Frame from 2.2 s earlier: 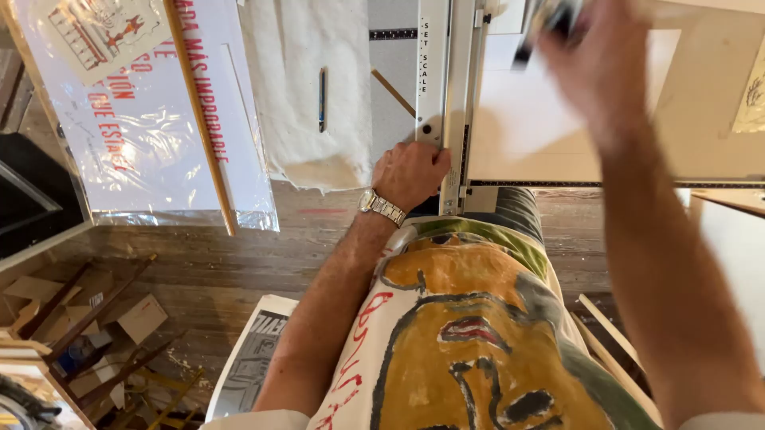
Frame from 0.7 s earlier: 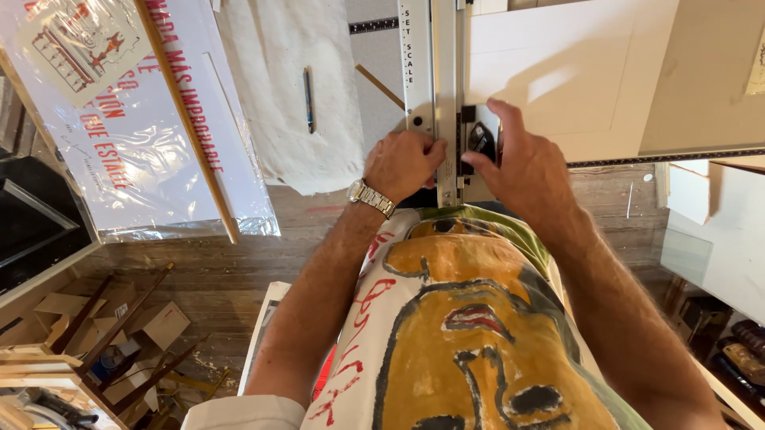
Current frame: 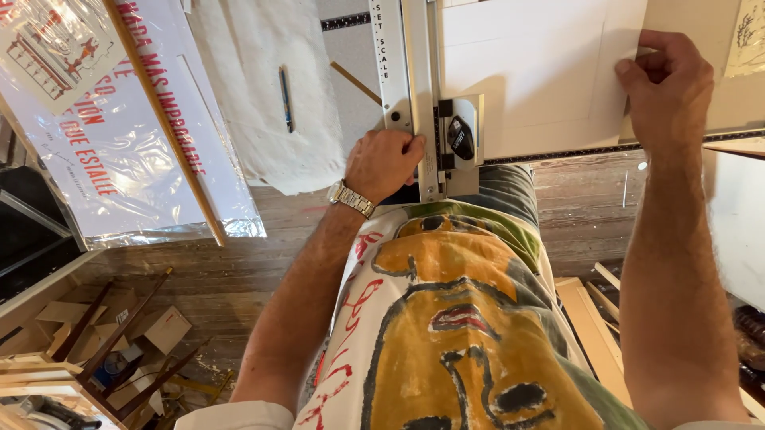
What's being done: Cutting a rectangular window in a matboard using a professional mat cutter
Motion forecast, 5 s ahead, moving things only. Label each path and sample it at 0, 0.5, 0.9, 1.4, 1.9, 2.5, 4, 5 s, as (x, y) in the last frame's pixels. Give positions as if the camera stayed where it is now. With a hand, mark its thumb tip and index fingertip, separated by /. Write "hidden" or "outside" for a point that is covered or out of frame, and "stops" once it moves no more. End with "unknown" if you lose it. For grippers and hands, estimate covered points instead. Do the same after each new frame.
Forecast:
black and silver mat cutter head: (461, 134) (461, 134) (465, 107) (462, 47) (460, 38) (459, 46) (459, 100) (462, 47)
hinged metal guide rail: (421, 96) (422, 92) (425, 78) (423, 54) (420, 47) (420, 72) (422, 88) (427, 87)
left hand: (421, 136)/(408, 174) (424, 140)/(408, 171) (427, 138)/(416, 163) (427, 139)/(417, 159) (426, 137)/(413, 162) (425, 83)/(424, 38) (425, 87)/outside (422, 83)/(415, 7)
right hand: (624, 63)/(634, 41) (626, 73)/(620, 68) (468, 144)/(481, 144) (467, 83)/(476, 98) (464, 77)/(476, 90) (453, 43)/outside (458, 121)/(481, 70) (453, 60)/(482, 4)

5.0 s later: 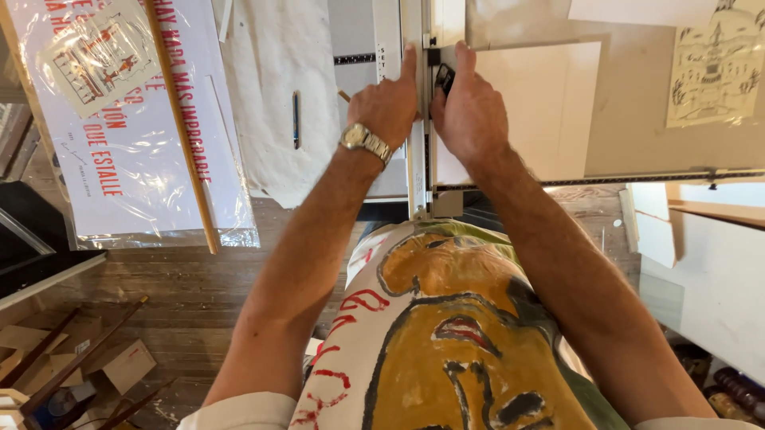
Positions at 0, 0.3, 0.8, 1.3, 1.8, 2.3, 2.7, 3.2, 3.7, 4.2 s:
black and silver mat cutter head: (445, 79) (498, 12) outside stops
white matboard with window: (520, 112) (520, 112) (520, 112) (498, 119) (490, 118) (562, 122) (506, 44) (499, 59) (519, 57) (533, 51)
small white matboard cutout: hidden hidden (495, 116) (496, 122) (485, 122) (552, 116) (512, 113) (507, 126) (524, 121) (535, 114)
hinged metal guide rail: (415, 110) (413, 80) (391, 68) (275, 89) (300, 92) stops
left hand: (411, 110)/(408, 49) (405, 135)/(394, 91) (387, 146)/(372, 148) (304, 172)/(259, 152) (403, 143)/(394, 127) (430, 138)/(439, 125) (406, 142)/(381, 111) (439, 149)/(422, 122) (452, 144)/(438, 126) (464, 135)/(449, 134)
right hand: (437, 89)/(462, 48) (491, 24)/outside (600, 52)/(615, 37) (593, 111)/(596, 115) (582, 113)/(589, 103) (669, 105)/(650, 103) (619, 95)/(598, 109) (585, 131)/(580, 105) (599, 130)/(599, 104) (607, 123)/(612, 108)

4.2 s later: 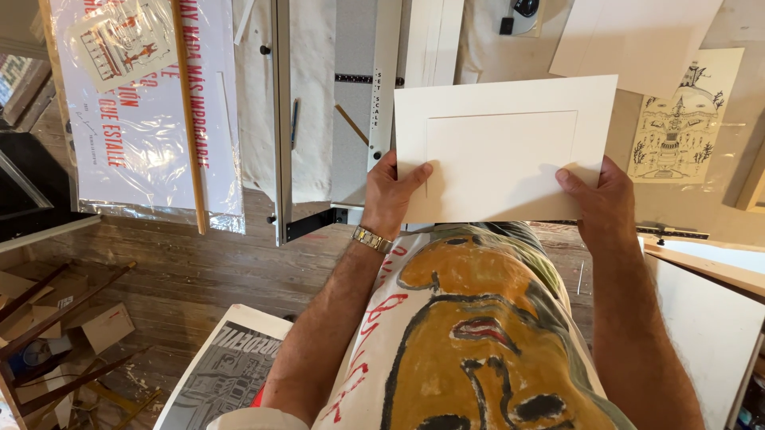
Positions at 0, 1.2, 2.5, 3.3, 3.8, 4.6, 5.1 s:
white matboard with window: (502, 103) (502, 95) (491, 213) (488, 211) (489, 210) (475, 153) (489, 142)
small white matboard cutout: (501, 155) (508, 167) (517, 159) (537, 147) (546, 148) outside outside
left hand: (431, 166)/(420, 163) (426, 169)/(422, 148) (446, 182)/(428, 171) (431, 186)/(431, 185) (423, 145)/(415, 143) (368, 127)/(387, 128) (380, 138)/(403, 141)
right hand: (560, 175)/(568, 161) (569, 173)/(586, 127) (574, 166)/(567, 178) (593, 166)/(586, 175) (602, 168)/(596, 176) (737, 180)/(732, 183) outside

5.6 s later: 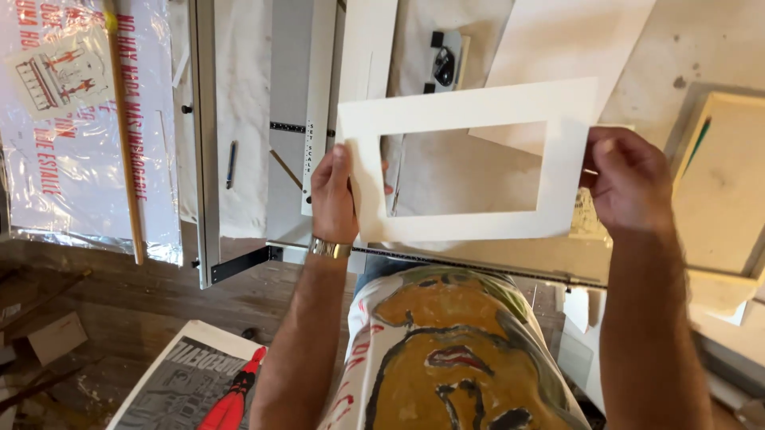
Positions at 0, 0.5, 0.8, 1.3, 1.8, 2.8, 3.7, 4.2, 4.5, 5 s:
white matboard with window: (464, 167) (451, 185) (456, 193) (454, 192) (432, 191) (436, 194) (435, 193) (727, 149) (705, 169) (705, 169)
plain white matboard sheet: (568, 50) (568, 50) (568, 50) (568, 50) (568, 50) (568, 50) (568, 50) (568, 50) (568, 50) (557, 79)
left hand: (341, 149)/(365, 155) (322, 165)/(327, 166) (311, 185)/(315, 184) (298, 183)/(304, 183) (290, 177)/(296, 176) (310, 172)/(316, 173) (315, 165)/(322, 166) (334, 159)/(346, 165) (375, 157)/(383, 166) (495, 139)/(487, 116)
right hand: (602, 141)/(586, 139) (570, 209)/(564, 201) (550, 217)/(549, 202) (541, 220)/(540, 207) (515, 224)/(511, 216) (524, 225)/(522, 203) (521, 229)/(520, 207) (697, 228)/(710, 230) (683, 261)/(671, 276) (623, 96)/(633, 93)

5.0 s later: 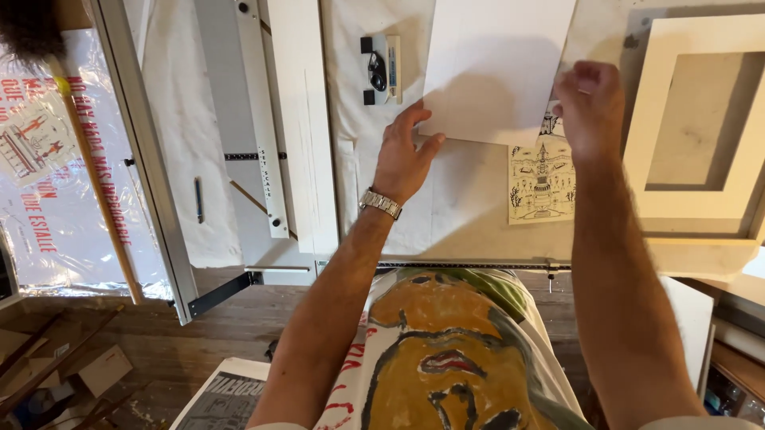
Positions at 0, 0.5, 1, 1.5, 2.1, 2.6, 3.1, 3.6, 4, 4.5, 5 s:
plain white matboard sheet: (494, 66) (495, 117) (425, 163) (382, 188) (347, 196) (349, 198) (348, 199) (340, 201) (338, 200) (335, 222) (326, 233)
hinged metal guide rail: (146, 161) (146, 161) (146, 161) (146, 161) (222, 202) (289, 190) (290, 189) (276, 196) (281, 198) (281, 206) (279, 208)
left hand: (438, 139)/(429, 116) (421, 161)/(423, 149) (351, 221)/(353, 198) (210, 217)/(190, 203) (195, 247)/(197, 223) (280, 225)/(275, 237) (281, 207)/(275, 206) (311, 229)/(282, 243) (285, 262)/(276, 253) (286, 260)/(283, 253) (289, 257)/(285, 250)
right hand: (561, 73)/(575, 68) (556, 135)/(551, 129) (484, 194)/(486, 183) (455, 215)/(466, 202) (415, 240)/(426, 215) (416, 240)/(423, 216) (420, 238)/(427, 215) (419, 237)/(425, 214) (419, 235)/(428, 204) (422, 255)/(431, 225) (418, 262)/(428, 231)

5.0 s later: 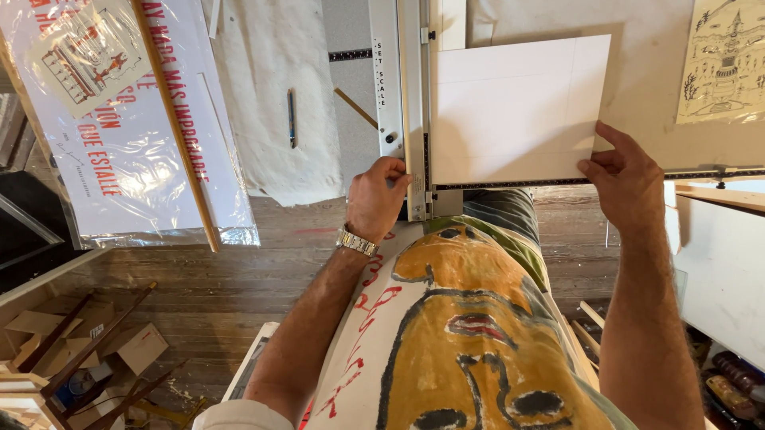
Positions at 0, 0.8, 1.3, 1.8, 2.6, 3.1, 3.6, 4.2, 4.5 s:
blue mechanical pencil: (290, 118) (290, 118) (463, 161) (462, 98) (449, 67) (444, 82) (516, 123) (641, 45) (662, 27)
left hand: (410, 177)/(404, 170) (309, 132)/(284, 127) (462, 181)/(457, 179) (413, 184)/(411, 157) (406, 185)/(410, 156) (407, 187)/(410, 156) (406, 184)/(411, 156) stops
right hand: (583, 167)/(597, 128) (603, 157)/(610, 134) (467, 173)/(458, 158) (454, 93)/(457, 94) (447, 68)/(441, 60) (440, 83)/(435, 79) (527, 126)/(514, 119) (625, 36)/(631, 12) (510, 48)/(503, 34)

